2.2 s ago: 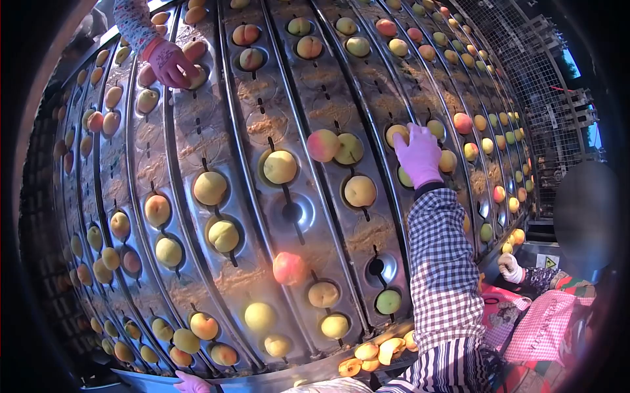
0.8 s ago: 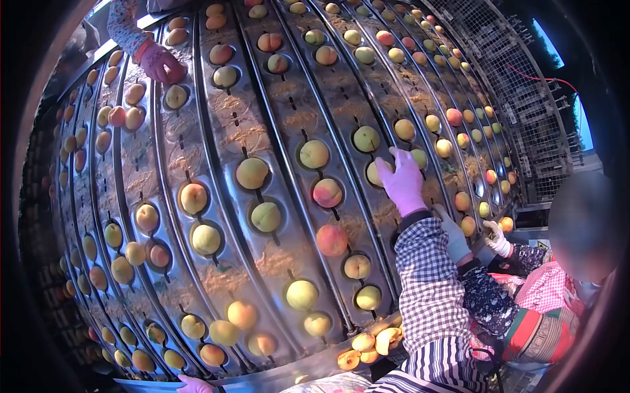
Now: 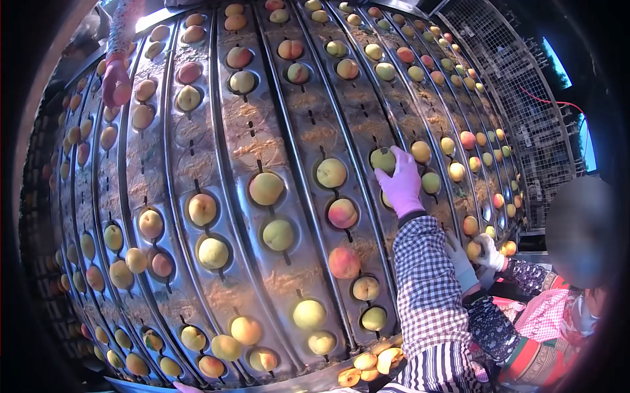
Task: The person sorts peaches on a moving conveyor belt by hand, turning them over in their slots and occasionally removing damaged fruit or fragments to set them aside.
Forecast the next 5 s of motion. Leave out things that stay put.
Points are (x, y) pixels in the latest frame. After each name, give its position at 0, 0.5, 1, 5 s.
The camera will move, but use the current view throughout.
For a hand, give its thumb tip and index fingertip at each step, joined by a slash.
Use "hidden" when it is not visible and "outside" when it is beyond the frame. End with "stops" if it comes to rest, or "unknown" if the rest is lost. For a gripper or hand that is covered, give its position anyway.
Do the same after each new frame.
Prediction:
left hand: (175, 379)/(172, 387) (171, 380)/outside (161, 377)/(161, 392) (125, 369)/(120, 374)
right hand: (379, 170)/(394, 149) (334, 182)/(345, 154) (348, 178)/(358, 173) (259, 382)/(272, 364)

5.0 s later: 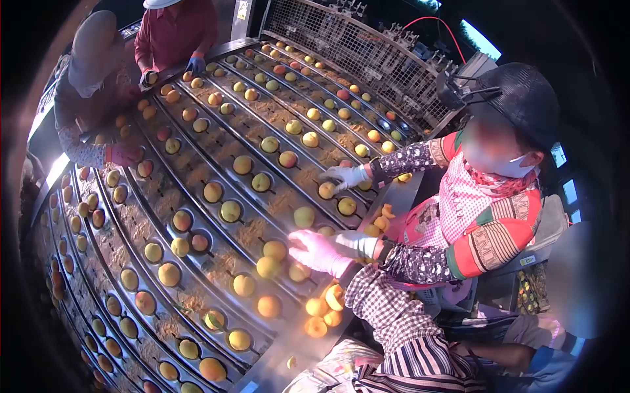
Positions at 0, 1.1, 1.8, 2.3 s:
left hand: (202, 391)/outside outside outside outside
right hand: (291, 250)/(291, 236) (248, 174)/(247, 158) (244, 170)/(239, 153) (248, 170)/(238, 154)

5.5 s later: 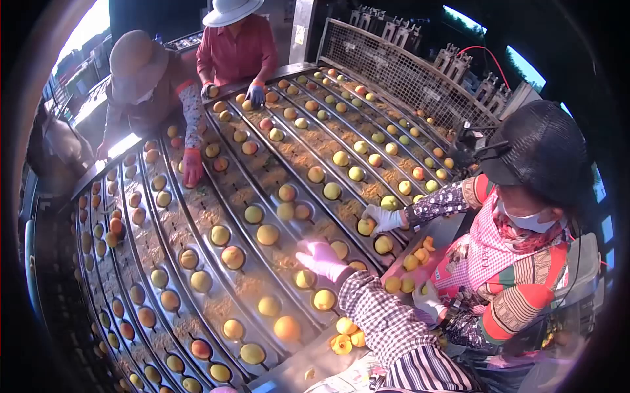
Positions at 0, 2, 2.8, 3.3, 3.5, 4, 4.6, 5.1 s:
small yellow peach: (285, 211) hidden outside outside outside outside stops
left hand: (205, 390)/outside outside outside outside stops
right hand: (298, 253)/(300, 241) (285, 196)/(285, 187) (254, 221)/(252, 208) (256, 216)/(265, 204) (263, 240)/(265, 220) (272, 237)/(275, 220) (271, 229)/(276, 219) (232, 263)/(232, 244)

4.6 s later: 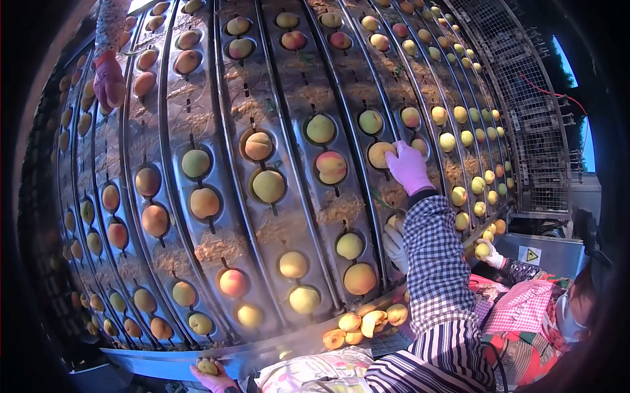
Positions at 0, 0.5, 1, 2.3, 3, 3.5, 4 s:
small yellow peach: (208, 367) (207, 367) (207, 368) (175, 367) stops
left hand: (188, 364)/(198, 360) (189, 365)/(199, 360) (190, 364)/(196, 359) (157, 363)/(166, 358) stops
right hand: (388, 154)/(395, 144) (328, 177)/(339, 152) (315, 143)/(331, 117) (255, 164)/(272, 146) (262, 200)/(267, 169) (263, 197)/(270, 168) (247, 203)/(243, 168)

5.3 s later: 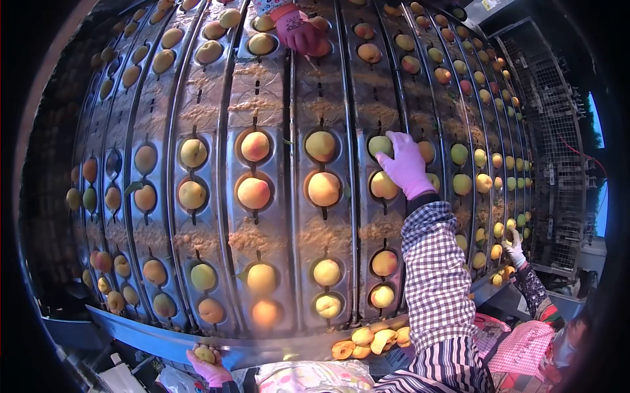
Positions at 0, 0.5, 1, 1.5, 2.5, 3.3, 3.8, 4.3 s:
small yellow peach: (205, 355) (205, 355) (205, 355) (204, 355) (175, 348) (163, 346) (164, 346) (159, 345)
left hand: (184, 349)/(194, 345) (184, 349)/(195, 344) (185, 349)/(195, 344) (184, 348)/(194, 343) (157, 339)/(168, 337) (149, 333)/(158, 336) stops
right hand: (382, 155)/(389, 134) (350, 153)/(353, 128) (331, 151)/(337, 134) (322, 207)/(334, 177) (243, 208)/(241, 175) (248, 207)/(243, 175) (251, 159)/(250, 133) (262, 148)/(272, 133)

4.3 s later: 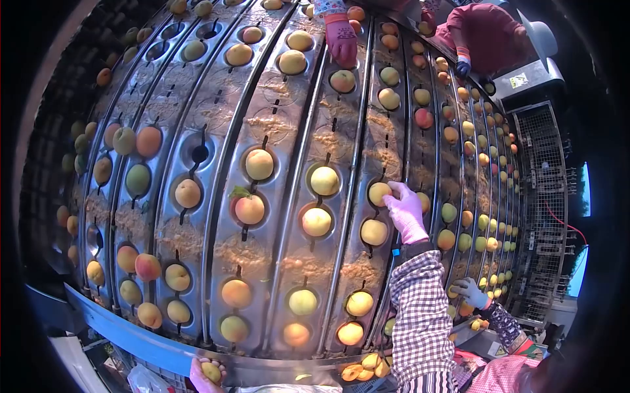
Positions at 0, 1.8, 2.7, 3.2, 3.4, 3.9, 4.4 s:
small yellow peach: (211, 372) hidden (159, 352) (160, 352) (160, 352) (158, 350) (131, 338)

